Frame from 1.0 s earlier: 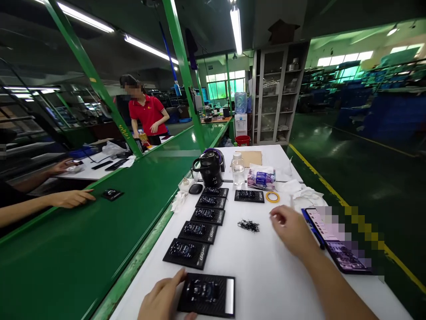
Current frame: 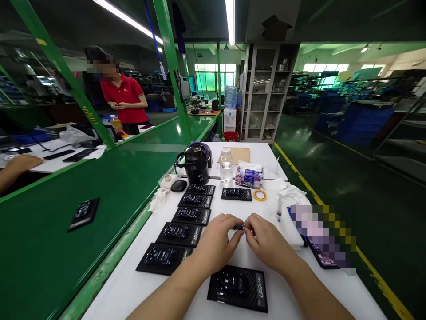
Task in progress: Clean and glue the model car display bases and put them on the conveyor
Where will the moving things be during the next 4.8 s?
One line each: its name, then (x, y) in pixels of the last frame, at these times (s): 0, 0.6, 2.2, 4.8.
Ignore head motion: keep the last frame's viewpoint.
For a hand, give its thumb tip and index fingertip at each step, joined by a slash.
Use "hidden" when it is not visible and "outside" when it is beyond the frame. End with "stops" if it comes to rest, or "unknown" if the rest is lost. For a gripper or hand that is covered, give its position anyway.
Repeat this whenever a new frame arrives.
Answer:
left hand: (240, 232)/(245, 228) (237, 224)/(240, 229) (243, 229)/(240, 241) outside
right hand: (249, 228)/(248, 233) (242, 228)/(242, 233) (241, 235)/(243, 244) unknown

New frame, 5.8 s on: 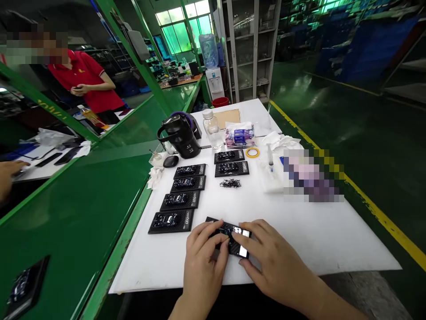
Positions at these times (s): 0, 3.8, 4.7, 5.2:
black model car display base: (228, 238) (37, 296) (223, 195) (220, 197)
clear glue syringe: (270, 158) (267, 169) (276, 178) (275, 179)
left hand: (221, 239)/(228, 239) (55, 296)/(59, 258) (239, 220)/(236, 188) (239, 220)/(235, 190)
right hand: (246, 258)/(231, 237) (263, 165)/(264, 164) (291, 156)/(280, 193) (284, 157)/(277, 192)

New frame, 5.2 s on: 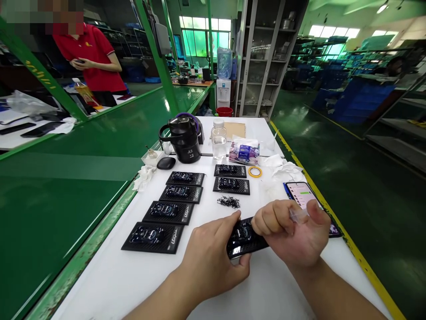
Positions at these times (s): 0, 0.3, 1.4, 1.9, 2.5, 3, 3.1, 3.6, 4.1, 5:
black model car display base: (245, 237) (246, 238) (238, 257) (239, 272) stops
black model car display base: (152, 237) (152, 237) (152, 237) (152, 237) (153, 259) (127, 270) stops
clear glue syringe: (295, 216) (295, 216) (272, 186) (276, 183) stops
tiny black plastic part: hidden hidden hidden hidden (240, 207) (220, 221) (217, 225) (217, 225) (216, 226) (210, 240)
left hand: (239, 252)/(241, 215) (240, 252)/(242, 215) (230, 241)/(243, 213) (135, 257)/(125, 222) (120, 276)/(129, 232) (211, 228)/(219, 220) (213, 227)/(220, 224) (208, 207)/(211, 212) (210, 225)/(219, 226) (203, 241)/(206, 249)
right hand: (314, 197)/(295, 231) (311, 196)/(294, 232) (272, 169)/(270, 178) (243, 209)/(242, 211) (244, 204)/(244, 213) (227, 225)/(227, 234) (227, 225)/(227, 234) (225, 216)/(224, 223) (219, 225)/(215, 237) (217, 242)/(213, 253)

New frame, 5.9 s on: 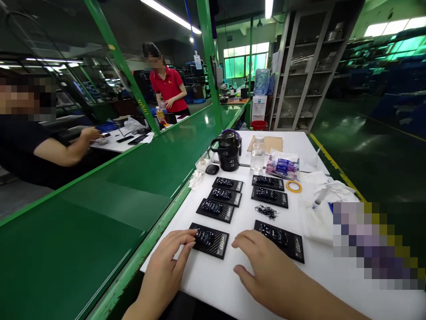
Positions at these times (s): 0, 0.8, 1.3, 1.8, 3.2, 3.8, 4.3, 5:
black model car display base: (208, 240) (203, 237) (202, 240) (202, 240) (213, 249) (217, 268) (201, 264) (123, 248)
left hand: (193, 244)/(196, 244) (201, 242)/(206, 245) (201, 240)/(202, 229) (202, 240)/(201, 228) (203, 236)/(198, 219) (197, 236)/(199, 219) (176, 250)/(183, 222) (203, 218)/(210, 203)
right hand: (239, 266)/(230, 249) (222, 264)/(208, 244) (219, 264)/(209, 244) (221, 263)/(207, 245) (220, 264)/(211, 246) (219, 264)/(212, 247) (242, 246)/(235, 238) (262, 210)/(258, 212)

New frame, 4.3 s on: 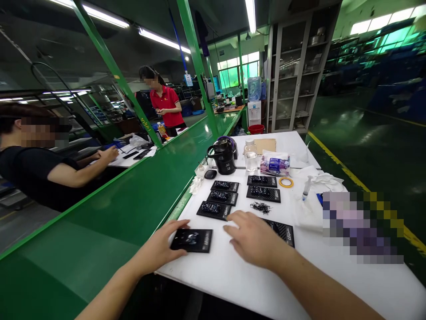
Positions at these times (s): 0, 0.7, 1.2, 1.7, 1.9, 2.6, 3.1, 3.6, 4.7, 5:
black model car display base: (192, 240) (87, 252) stops
black model car display base: (214, 211) (213, 210) (212, 217) (206, 221) (206, 221) (206, 221) (206, 221) (206, 221) (210, 227) (209, 226)
tiny black plastic part: hidden hidden (251, 202) (253, 202) (243, 205) (234, 215) (231, 227) (230, 227) hidden hidden
left hand: (180, 247)/(185, 221) (203, 217)/(209, 203) (204, 223)/(211, 212) (232, 217)/(234, 213) (241, 207)/(242, 205) (229, 213)/(231, 218) (228, 223)/(229, 233) (224, 224)/(224, 234) (206, 225)/(208, 227) (206, 224)/(205, 214)
right hand: (237, 236)/(230, 231) (256, 205)/(253, 207) (259, 202)/(254, 203) (258, 201)/(254, 202) (245, 206)/(244, 204) (236, 216)/(236, 221) (238, 230)/(237, 233) (231, 228)/(231, 233) (217, 242)/(211, 227) (217, 242)/(211, 226)

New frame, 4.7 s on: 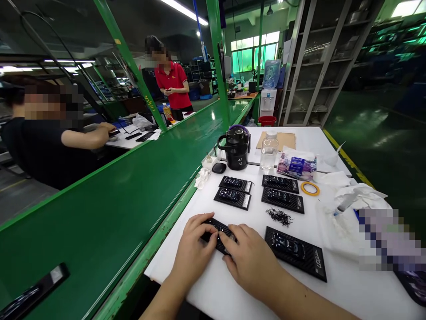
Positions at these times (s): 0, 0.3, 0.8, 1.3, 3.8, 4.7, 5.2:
black model car display base: (219, 236) (217, 234) (215, 234) (215, 233) (121, 227) stops
black model car display base: (232, 198) (232, 198) (232, 198) (232, 198) (232, 198) (221, 225) (213, 228)
left hand: (213, 231)/(215, 233) (212, 229)/(212, 216) stops
right hand: (226, 255)/(219, 234) (226, 254)/(219, 233) (228, 253)/(219, 233) (228, 254)/(219, 234) (291, 216)/(294, 215) (293, 210)/(278, 208) (254, 262)/(244, 274)

